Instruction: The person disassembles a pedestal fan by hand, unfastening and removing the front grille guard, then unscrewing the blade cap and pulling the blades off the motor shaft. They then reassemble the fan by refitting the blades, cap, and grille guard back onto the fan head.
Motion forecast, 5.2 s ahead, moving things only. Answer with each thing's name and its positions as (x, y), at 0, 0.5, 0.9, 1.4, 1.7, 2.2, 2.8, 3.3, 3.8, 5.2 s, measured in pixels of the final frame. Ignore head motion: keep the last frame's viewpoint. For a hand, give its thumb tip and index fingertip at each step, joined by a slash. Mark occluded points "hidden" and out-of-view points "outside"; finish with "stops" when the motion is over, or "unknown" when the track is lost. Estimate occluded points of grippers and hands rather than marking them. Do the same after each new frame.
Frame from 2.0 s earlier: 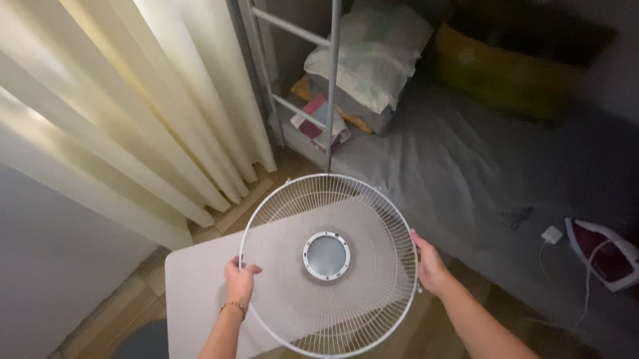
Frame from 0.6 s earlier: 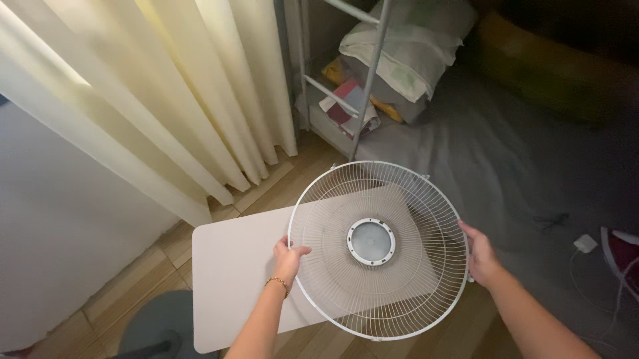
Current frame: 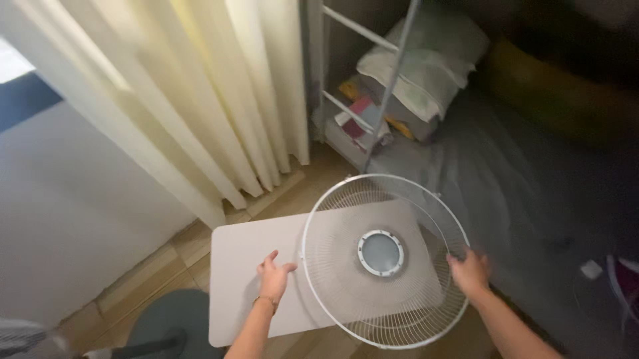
white wire front fan grille: (383, 258) (346, 253) stops
left hand: (299, 258)/(275, 243) (190, 300)/(193, 292) outside outside outside outside outside/(10, 329) outside outside/(14, 335) outside/(9, 332)
right hand: (445, 251)/(465, 241) (336, 231)/(337, 229) (202, 307)/(203, 306) (88, 333)/(108, 306) (66, 332)/(94, 331) (65, 325)/(95, 313) (118, 291)/(96, 326) (84, 308)/(64, 334) (124, 296)/(124, 315) (130, 287)/(103, 320)

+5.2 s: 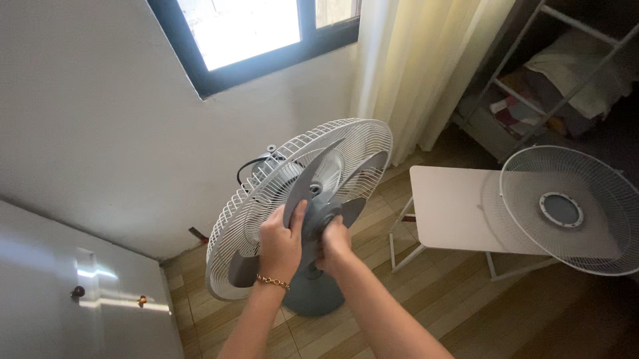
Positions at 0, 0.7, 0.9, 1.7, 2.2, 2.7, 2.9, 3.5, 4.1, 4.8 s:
right hand: (336, 210)/(317, 228) (323, 215)/(326, 226) (323, 215)/(325, 226) (336, 208)/(327, 232) (318, 227)/(335, 214) (329, 213)/(328, 227) (323, 227)/(337, 214) (331, 220)/(332, 227) (326, 225)/(333, 218) (324, 228)/(332, 218)

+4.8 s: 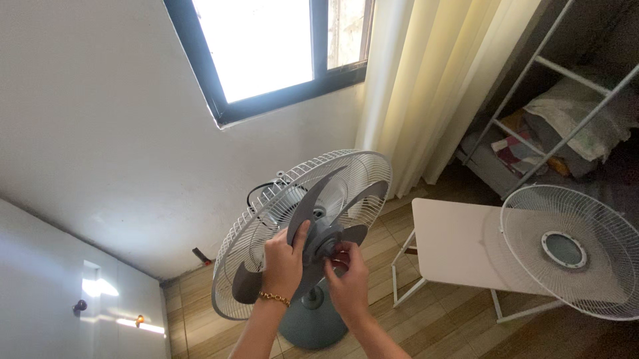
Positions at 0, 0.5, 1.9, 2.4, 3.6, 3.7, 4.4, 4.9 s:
right hand: (325, 258)/(333, 249) (333, 252)/(341, 243) (331, 253)/(336, 248) (328, 258)/(334, 243) (329, 255)/(348, 239) (328, 257)/(343, 238) (329, 256)/(348, 238) (332, 257)/(339, 241)

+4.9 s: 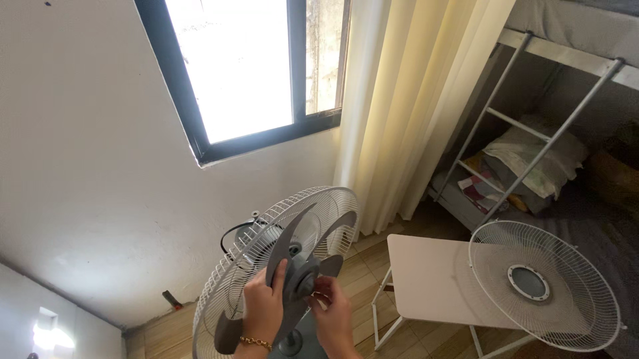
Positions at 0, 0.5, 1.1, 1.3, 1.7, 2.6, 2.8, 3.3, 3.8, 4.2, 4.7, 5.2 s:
round gray blade cap: (309, 285) (312, 281) (307, 277) (304, 275) (302, 273) (295, 271) (293, 265) (289, 258) (284, 260) (280, 260) (281, 260) (286, 262)
gray five-blade fan rotor: (299, 278) (301, 275) (297, 272) (293, 271) (292, 269) (286, 267) (285, 260) (280, 252) (274, 253) (271, 254) (272, 253) (275, 257)
left hand: (283, 263)/(280, 273) (284, 263)/(284, 279) (277, 257)/(275, 279) (269, 255)/(269, 284) (265, 254)/(264, 282) (258, 251)/(256, 283) (256, 246)/(252, 279) (252, 231)/(247, 268) (244, 233)/(241, 266) (241, 235)/(237, 268) (243, 234)/(237, 270) (246, 238)/(242, 272)
right hand: (306, 298)/(313, 282) (311, 296)/(318, 276) (305, 288)/(313, 270) (303, 286)/(309, 269) (299, 283)/(305, 269) (294, 285)/(300, 263) (292, 273)/(300, 259) (292, 274)/(297, 250) (283, 279)/(293, 244) (283, 270)/(285, 252) (272, 271)/(288, 245) (284, 263)/(290, 268)

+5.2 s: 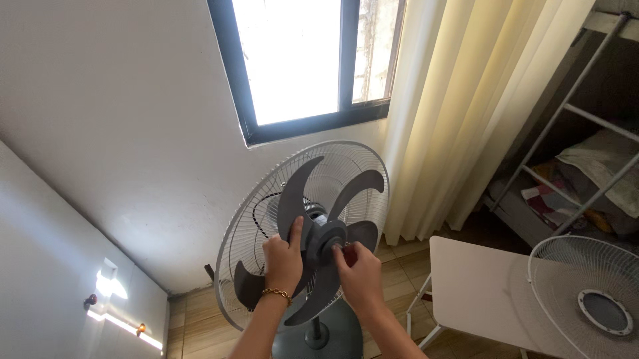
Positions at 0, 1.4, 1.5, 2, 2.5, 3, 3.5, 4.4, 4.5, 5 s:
gray five-blade fan rotor: (326, 242) (327, 250) (327, 249) (328, 255) (327, 256) (317, 250) (281, 244) stops
left hand: (301, 218)/(293, 251) (304, 228)/(301, 263) (305, 228)/(297, 262) (306, 234)/(297, 262) (312, 241)/(295, 254) (295, 249)/(285, 259) (239, 285)/(236, 281) outside outside outside
right hand: (335, 247)/(340, 255) (336, 262)/(344, 256) (337, 264)/(346, 255) (336, 264)/(340, 257) (335, 263)/(335, 258) (325, 260)/(324, 258) (309, 273)/(303, 273) outside outside outside

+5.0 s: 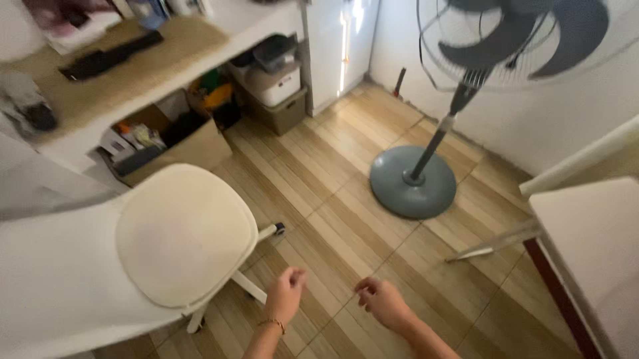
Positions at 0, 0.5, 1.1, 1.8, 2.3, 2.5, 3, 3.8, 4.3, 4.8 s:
round gray blade cap: hidden hidden (246, 293) (249, 283) (246, 294) (248, 299) (292, 282) (530, 226) outside outside
left hand: (306, 273)/(304, 271) (291, 347)/(293, 346) (245, 308)/(244, 299) (246, 293)/(245, 288) (243, 296)/(241, 285) (247, 306)/(244, 296) (295, 285)/(293, 273) (524, 228)/(527, 211) outside outside
right hand: (362, 291)/(358, 292) (341, 349)/(340, 346) (262, 312)/(258, 300) (261, 294)/(250, 279) (259, 289)/(252, 278) (263, 291)/(256, 283) (301, 281)/(307, 277) (557, 251)/(548, 239) outside outside

